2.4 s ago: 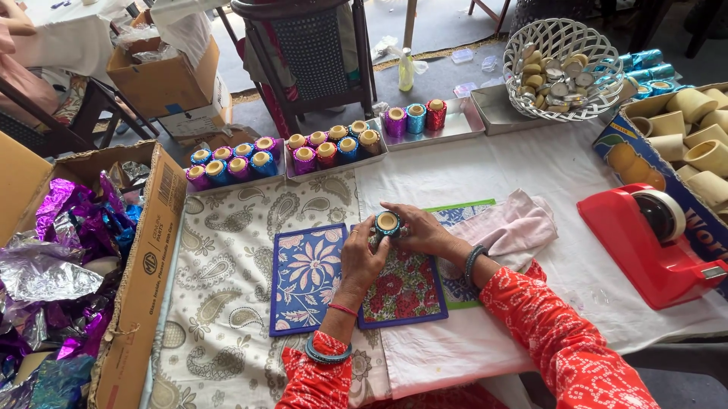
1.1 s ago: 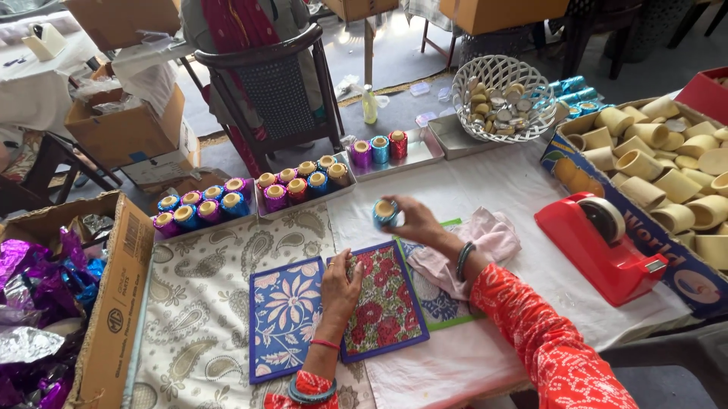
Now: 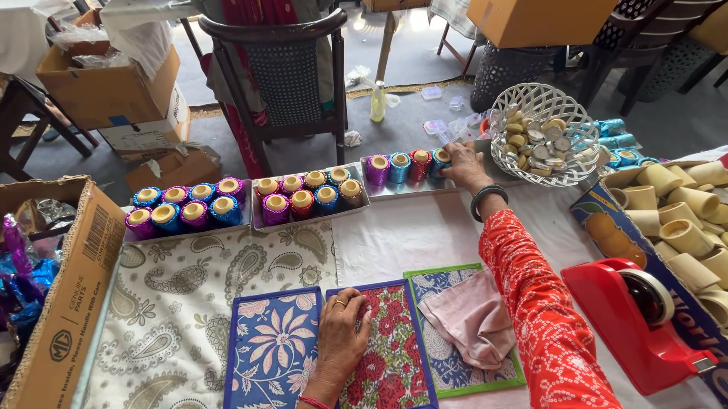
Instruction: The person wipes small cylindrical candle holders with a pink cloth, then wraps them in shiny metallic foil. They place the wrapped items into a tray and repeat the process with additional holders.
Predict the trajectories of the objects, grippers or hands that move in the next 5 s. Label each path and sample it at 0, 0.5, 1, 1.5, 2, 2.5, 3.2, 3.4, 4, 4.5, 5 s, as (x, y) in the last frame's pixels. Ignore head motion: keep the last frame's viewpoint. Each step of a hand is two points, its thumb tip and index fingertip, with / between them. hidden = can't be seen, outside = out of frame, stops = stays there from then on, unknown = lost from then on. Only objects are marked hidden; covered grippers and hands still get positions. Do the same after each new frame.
pink cloth: (472, 318) (472, 318) (472, 318) (507, 316) (516, 317) (519, 322) (518, 323) (518, 323) (518, 323) (518, 323) (500, 329)
cream cylindrical candle holder: hidden hidden hidden hidden hidden hidden outside outside outside (387, 322) (354, 304)
left hand: (369, 314)/(363, 300) (370, 315)/(363, 300) (369, 315)/(363, 301) (366, 318)/(361, 301) (364, 318)/(359, 301) (361, 325)/(356, 306) (364, 323)/(357, 302) (363, 326)/(357, 303) (364, 332)/(357, 311) (394, 349)/(372, 301) (374, 319)/(353, 299)
right hand: (437, 176)/(443, 149) (442, 172)/(445, 141) (408, 331)/(399, 303) (502, 317)/(489, 300) (509, 318)/(505, 304) (506, 329)/(521, 300) outside outside outside (385, 337)/(379, 293) (497, 362)/(492, 302)

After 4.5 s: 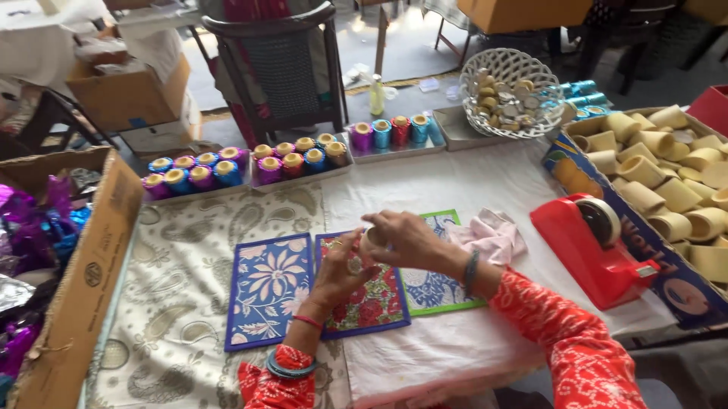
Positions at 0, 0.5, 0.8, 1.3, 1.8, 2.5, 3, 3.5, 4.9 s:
pink cloth: (487, 237) (476, 252) (469, 247) (340, 244) (351, 251) (339, 258) (337, 260) (340, 256) (363, 230)
cream cylindrical candle holder: (373, 242) (348, 236) (352, 237) hidden hidden hidden hidden hidden (352, 247)
left hand: (380, 266)/(361, 228) (365, 247)/(347, 233) (369, 248)/(351, 233) (364, 252)/(354, 232) (348, 239)/(349, 237) (340, 239)/(348, 230) (349, 245)/(349, 233) (340, 242)/(352, 235) (334, 232)/(348, 241)
right hand: (371, 251)/(365, 216) (474, 280)/(470, 233) (478, 244)/(474, 242) (354, 253)/(359, 228) (362, 257)/(363, 239) (356, 274)/(353, 255) (349, 271)/(353, 252) (353, 273)/(353, 255) (366, 245)/(362, 225)

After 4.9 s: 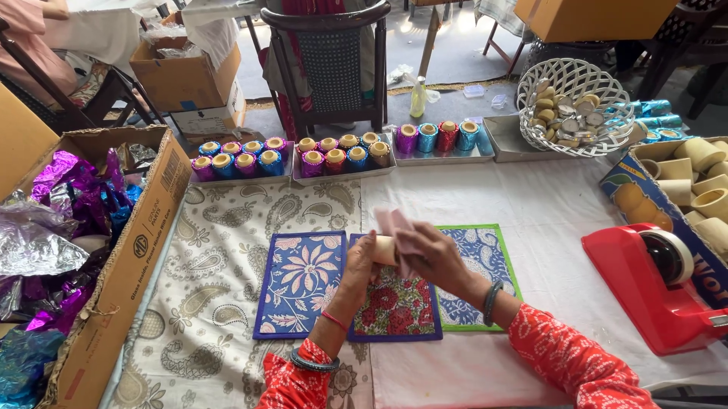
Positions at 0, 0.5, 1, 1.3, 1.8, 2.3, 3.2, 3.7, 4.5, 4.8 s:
cream cylindrical candle holder: (386, 250) (399, 245) (399, 244) (400, 241) (402, 243) (401, 244) (397, 246) (395, 249) (397, 249) (400, 245)
left hand: (369, 234)/(382, 244) (393, 246)/(394, 227) (392, 243)/(392, 228) (391, 248)/(390, 225) (393, 250)/(391, 226) (397, 253)/(392, 226) (390, 247)/(389, 234) (387, 244)/(391, 240) (390, 247)/(389, 238) (398, 252)/(392, 228)
right hand: (403, 250)/(400, 230) (412, 244)/(408, 226) (414, 242)/(407, 221) (413, 242)/(410, 225) (414, 240)/(407, 224) (412, 243)/(406, 223) (412, 241)/(407, 222) (408, 250)/(403, 227) (413, 246)/(406, 226) (415, 242)/(409, 223)

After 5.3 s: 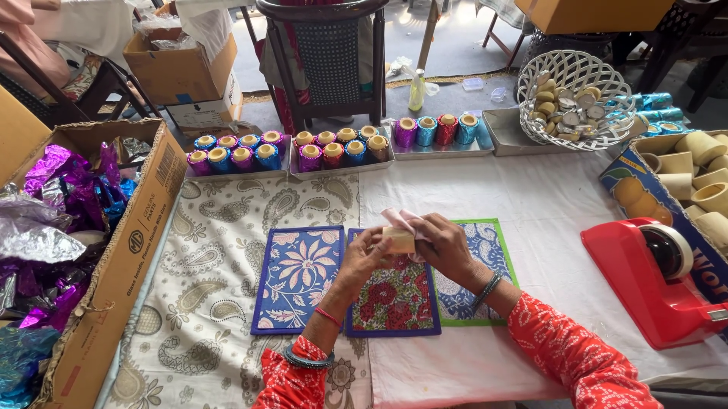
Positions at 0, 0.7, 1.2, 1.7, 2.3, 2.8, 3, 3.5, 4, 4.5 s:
pink cloth: (406, 225) (408, 225) (405, 226) (400, 227) (405, 226) (417, 246) (415, 236) (398, 251) (409, 255) (395, 244)
cream cylindrical candle holder: (398, 240) (401, 240) (397, 243) (393, 245) (397, 241) (398, 238) (379, 226) (383, 237) (398, 239) (385, 234)
left hand: (391, 244)/(390, 229) (397, 252)/(391, 224) (393, 245)/(391, 230) (386, 240)/(391, 234) (394, 250)/(391, 226) (398, 253)/(391, 223) (380, 237)/(373, 218) (372, 229)/(386, 228) (393, 242)/(397, 234) (391, 240)/(387, 236)
right hand: (414, 239)/(407, 213) (413, 239)/(408, 217) (412, 238)/(405, 216) (409, 244)/(403, 224) (412, 240)/(407, 221) (415, 236)/(408, 224) (417, 229)/(412, 225) (398, 253)/(398, 236) (401, 247)/(405, 247) (395, 256)/(400, 220)

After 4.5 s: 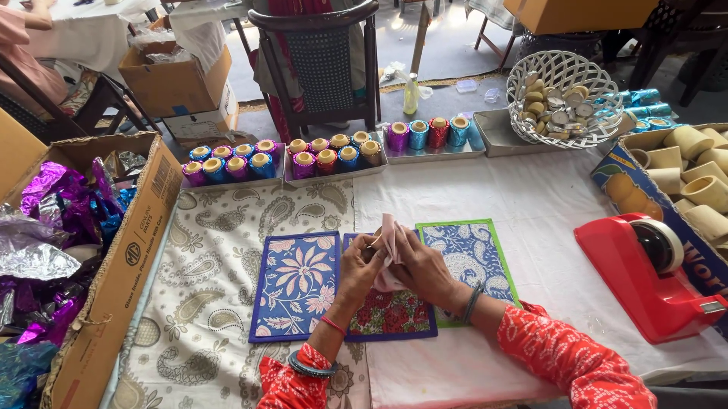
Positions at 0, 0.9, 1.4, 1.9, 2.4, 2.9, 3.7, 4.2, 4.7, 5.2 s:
pink cloth: (390, 252) (394, 251) (416, 261) (415, 273) stops
cream cylindrical candle holder: (380, 242) (384, 238) (397, 244) (398, 248) (397, 244) (398, 247) (393, 245) stops
left hand: (386, 247)/(382, 244) (388, 252)/(384, 248) (394, 257)/(390, 251) (400, 261)/(395, 256) (396, 259)/(394, 252) (398, 262)/(396, 252) (398, 262)/(394, 252) (403, 267)/(398, 261) (403, 267)/(398, 259) (405, 274)/(400, 267)
right hand: (391, 263)/(394, 228) (390, 254)/(396, 218) (410, 225)/(395, 231) (409, 234)/(399, 242) (410, 230)/(398, 238) (408, 232)/(397, 240) (408, 232)/(401, 233) (406, 233)/(398, 242) (407, 233)/(401, 243) (403, 240)/(399, 244)

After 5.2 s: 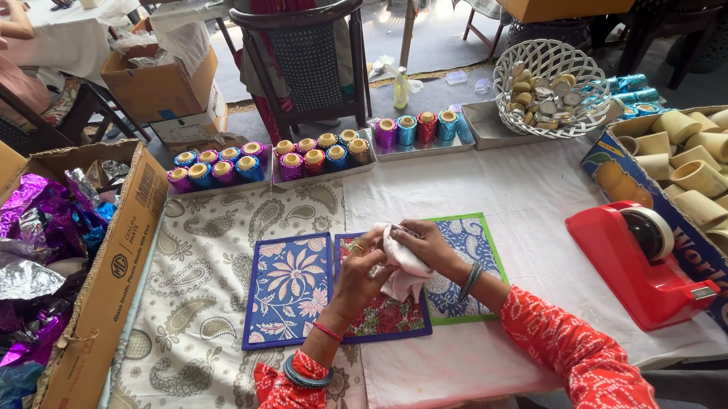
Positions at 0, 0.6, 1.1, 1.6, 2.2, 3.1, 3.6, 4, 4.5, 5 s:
pink cloth: (404, 262) (398, 259) (394, 264) (391, 262) (404, 247) (370, 262) (382, 253) (388, 257) (381, 259) (382, 257)
left hand: (396, 268)/(391, 261) (375, 246)/(374, 239) (368, 242)/(368, 238) (376, 248)/(378, 244) (377, 249)/(376, 248) (369, 249)/(363, 240) (379, 253)/(376, 241) (387, 262)/(387, 249) (383, 259)/(381, 245) (376, 249)/(376, 242)
right hand: (394, 233)/(390, 238) (399, 230)/(396, 222) (395, 243)/(392, 234) (387, 256)/(379, 225) (405, 225)/(403, 204) (377, 288)/(373, 238) (372, 268)/(373, 238) (395, 277)/(384, 228) (389, 264)/(375, 221) (386, 263)/(378, 217)

